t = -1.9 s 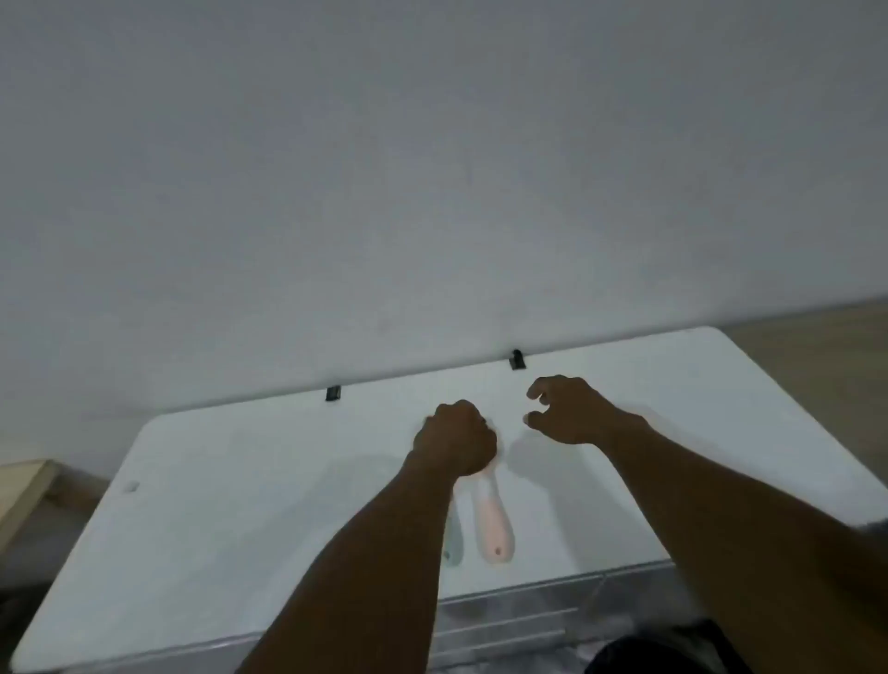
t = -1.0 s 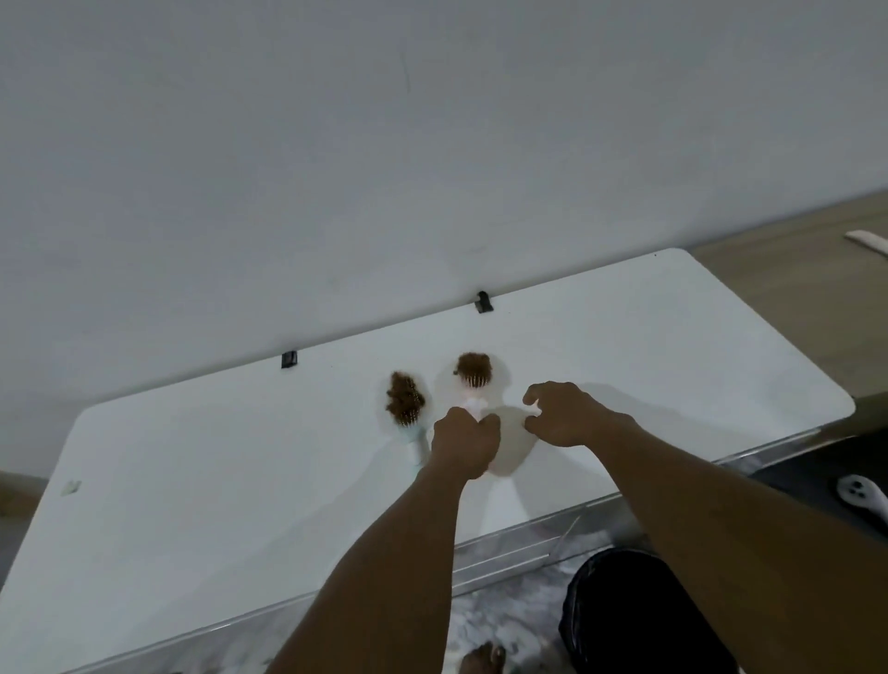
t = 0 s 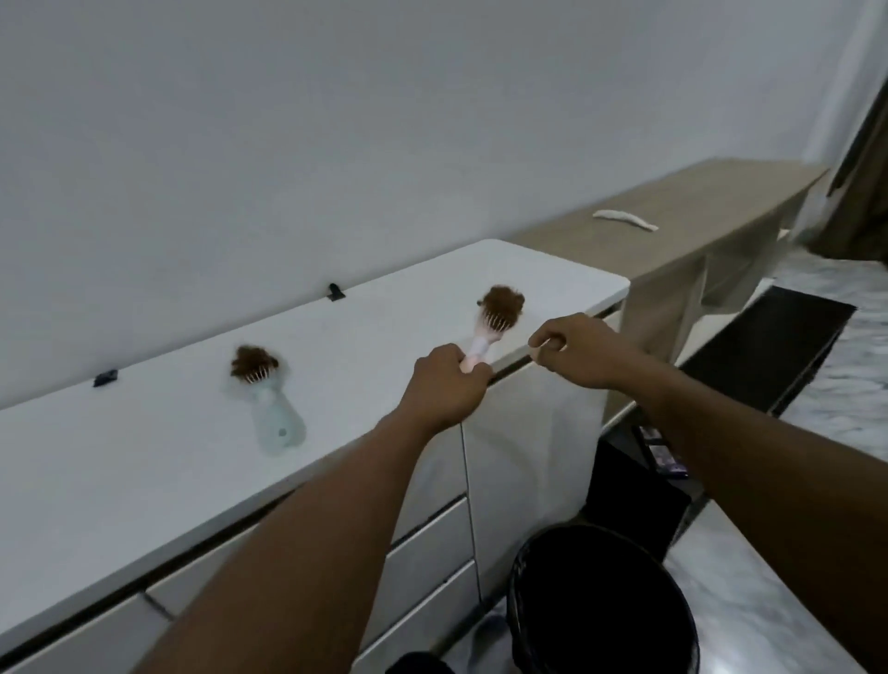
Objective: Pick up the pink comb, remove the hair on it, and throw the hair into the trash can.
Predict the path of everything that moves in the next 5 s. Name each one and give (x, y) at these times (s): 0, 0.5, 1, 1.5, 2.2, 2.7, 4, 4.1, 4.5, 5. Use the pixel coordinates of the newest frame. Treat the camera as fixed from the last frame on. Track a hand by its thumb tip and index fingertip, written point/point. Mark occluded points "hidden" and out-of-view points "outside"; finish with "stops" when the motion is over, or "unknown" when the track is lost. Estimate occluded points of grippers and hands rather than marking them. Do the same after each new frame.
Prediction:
pink hairbrush: (479, 347) (577, 597) (591, 604) (587, 606) (585, 584) (574, 585) (577, 576) stops
brown hair clump: (501, 304) (608, 530) (613, 574) (605, 587) (606, 559) (593, 565) (609, 574) (610, 568) (610, 567) (601, 564)
left hand: (485, 361)/(472, 378) (565, 609)/(549, 623) (581, 620)/(567, 638) (583, 627)/(569, 639) (584, 607)/(573, 612) (572, 607)/(562, 611) (576, 600)/(565, 599) (577, 602)/(566, 600) (579, 601)/(568, 599) (576, 594)/(564, 594)
right hand: (533, 353)/(530, 350) (647, 575)/(635, 559) (634, 574)/(636, 574) (610, 582)/(611, 595) (618, 571)/(625, 579) (602, 572)/(602, 570) (615, 570)/(617, 564) (608, 567)/(620, 551) (601, 562)/(608, 569) (595, 566)/(598, 559)

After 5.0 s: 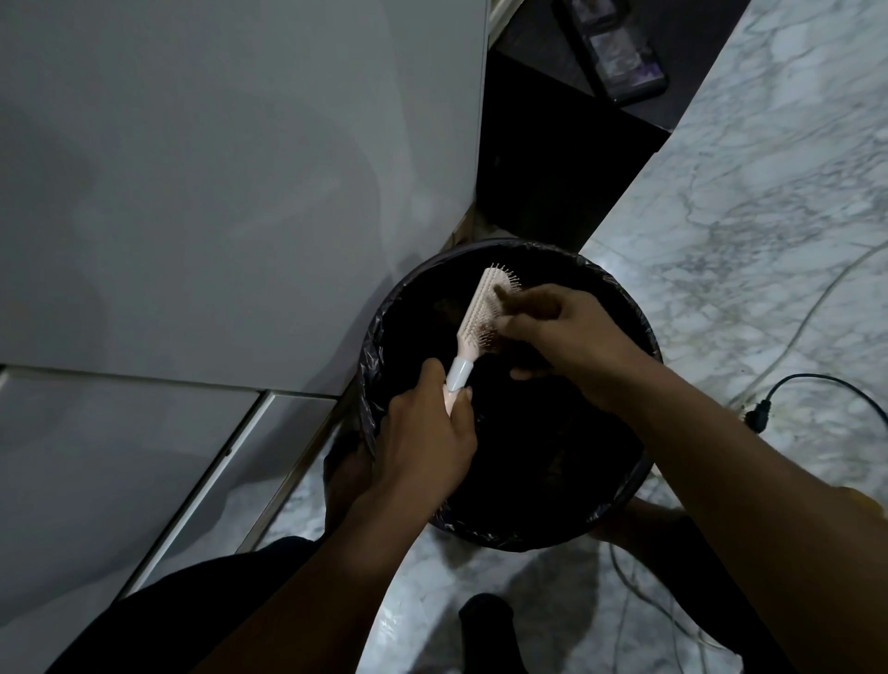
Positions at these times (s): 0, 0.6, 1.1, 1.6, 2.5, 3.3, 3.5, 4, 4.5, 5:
pink hairbrush: (465, 360) (476, 361) (470, 354) (473, 361) (457, 348) (459, 349) (477, 353) (486, 360) stops
brown hair clump: (511, 314) (523, 327) (510, 328) (510, 334) (529, 323) hidden hidden hidden hidden hidden
left hand: (470, 386)/(448, 396) (478, 390)/(457, 400) (476, 382)/(455, 395) (481, 387)/(461, 399) (461, 371)/(440, 387) (465, 372)/(446, 389) (482, 380)/(460, 394) stops
right hand: (499, 324)/(502, 303) (513, 313)/(515, 305) (498, 345)/(494, 305) (487, 341)/(489, 325) (501, 347)/(509, 334) (557, 287)/(542, 319) (496, 301)/(522, 309) (549, 283)/(532, 314) (538, 287)/(535, 316) (552, 287)/(540, 314)

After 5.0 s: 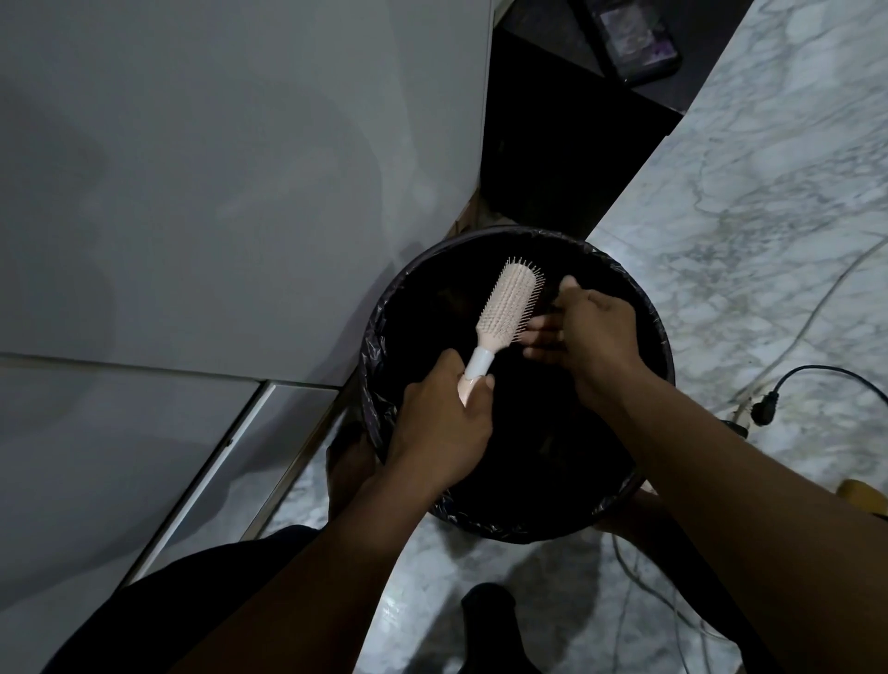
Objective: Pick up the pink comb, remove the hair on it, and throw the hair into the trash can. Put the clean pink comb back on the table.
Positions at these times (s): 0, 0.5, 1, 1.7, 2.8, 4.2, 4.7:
pink hairbrush: (484, 352) (516, 370) (473, 378) (366, 108) hidden hidden hidden
left hand: (488, 373)/(465, 392) (514, 394)/(485, 412) (478, 405)/(457, 431) unknown
right hand: (558, 276)/(545, 303) (559, 269)/(549, 298) (553, 309)/(571, 337) unknown

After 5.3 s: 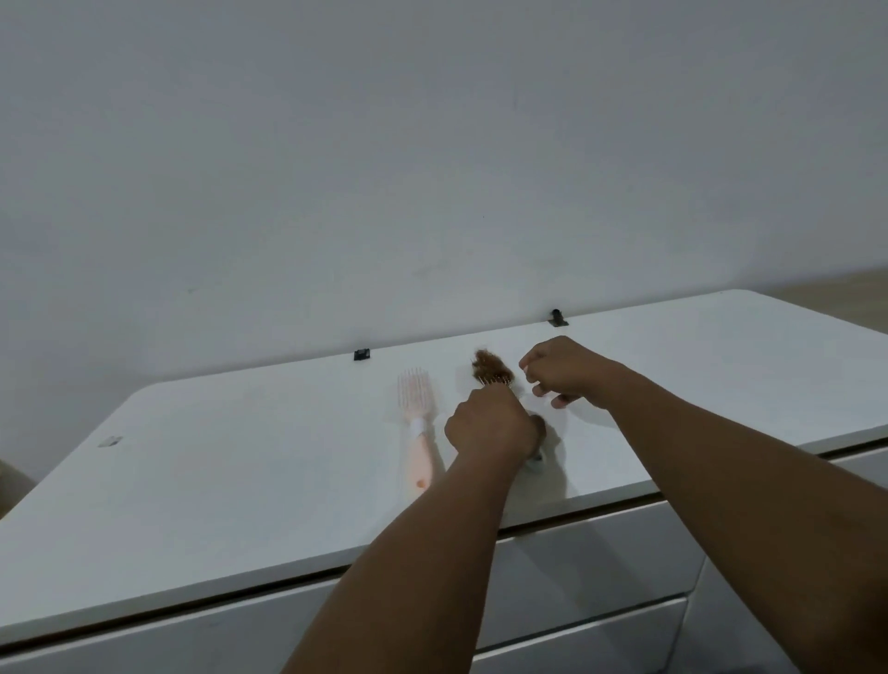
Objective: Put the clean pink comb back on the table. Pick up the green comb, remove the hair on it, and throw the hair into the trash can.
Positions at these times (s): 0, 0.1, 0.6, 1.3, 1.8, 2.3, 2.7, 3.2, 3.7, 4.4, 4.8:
mint green hairbrush: (511, 397) (510, 393) (634, 385) outside outside outside outside outside outside outside outside
brown hair clump: (490, 367) (500, 367) (635, 309) outside outside outside outside outside outside outside outside
left hand: (532, 415)/(505, 411) (524, 412)/(500, 407) (654, 414)/(613, 395) outside outside outside outside outside outside outside outside
right hand: (544, 382)/(536, 382) (541, 378)/(534, 379) (644, 316)/(662, 331) outside outside outside outside outside outside outside outside

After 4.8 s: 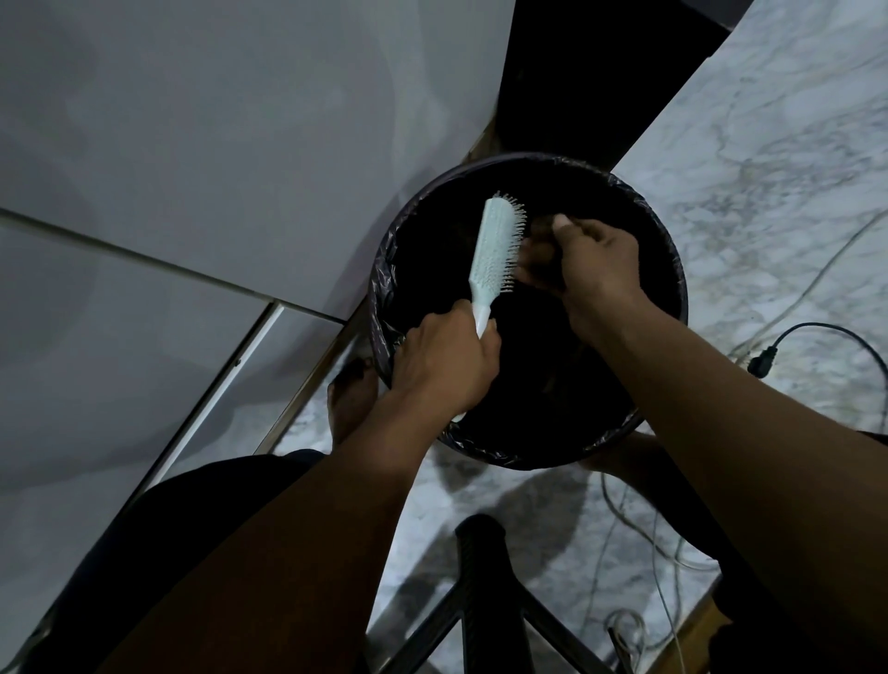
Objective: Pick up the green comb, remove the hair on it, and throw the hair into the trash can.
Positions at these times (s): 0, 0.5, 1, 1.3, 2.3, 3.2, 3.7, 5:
mint green hairbrush: (481, 303) (483, 305) (461, 299) (475, 297) (493, 312) (464, 311) (484, 319) (495, 316)
left hand: (495, 320)/(469, 325) (496, 318)/(472, 322) (474, 309)/(452, 316) (488, 312)/(463, 312) (509, 326)/(488, 342) (477, 319)/(457, 326) (496, 332)/(477, 348) (512, 324)/(495, 351)
right hand: (556, 221)/(538, 231) (520, 254)/(520, 241) (520, 288)/(538, 276) (490, 246)/(500, 254) (502, 253)/(513, 257) (528, 259)/(541, 263) (489, 270)/(505, 275) (494, 261)/(511, 242)

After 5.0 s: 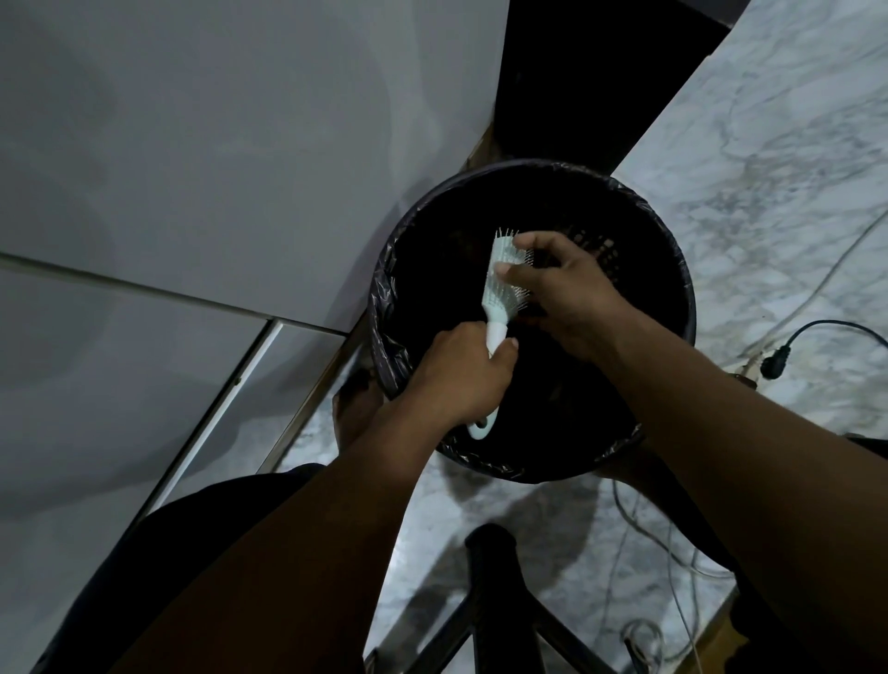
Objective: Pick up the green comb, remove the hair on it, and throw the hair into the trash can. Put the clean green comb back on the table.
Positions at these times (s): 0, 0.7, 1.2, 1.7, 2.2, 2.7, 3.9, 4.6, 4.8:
left hand: (515, 334)/(498, 362) (515, 336)/(497, 363) (526, 345)/(505, 370) (505, 338)/(490, 364) (500, 329)/(481, 358) (502, 329)/(478, 349) unknown
right hand: (495, 270)/(511, 251) (537, 228)/(547, 253) (612, 236)/(583, 255) (495, 278)/(509, 277) (552, 252)/(554, 282) (517, 278)/(525, 269) unknown

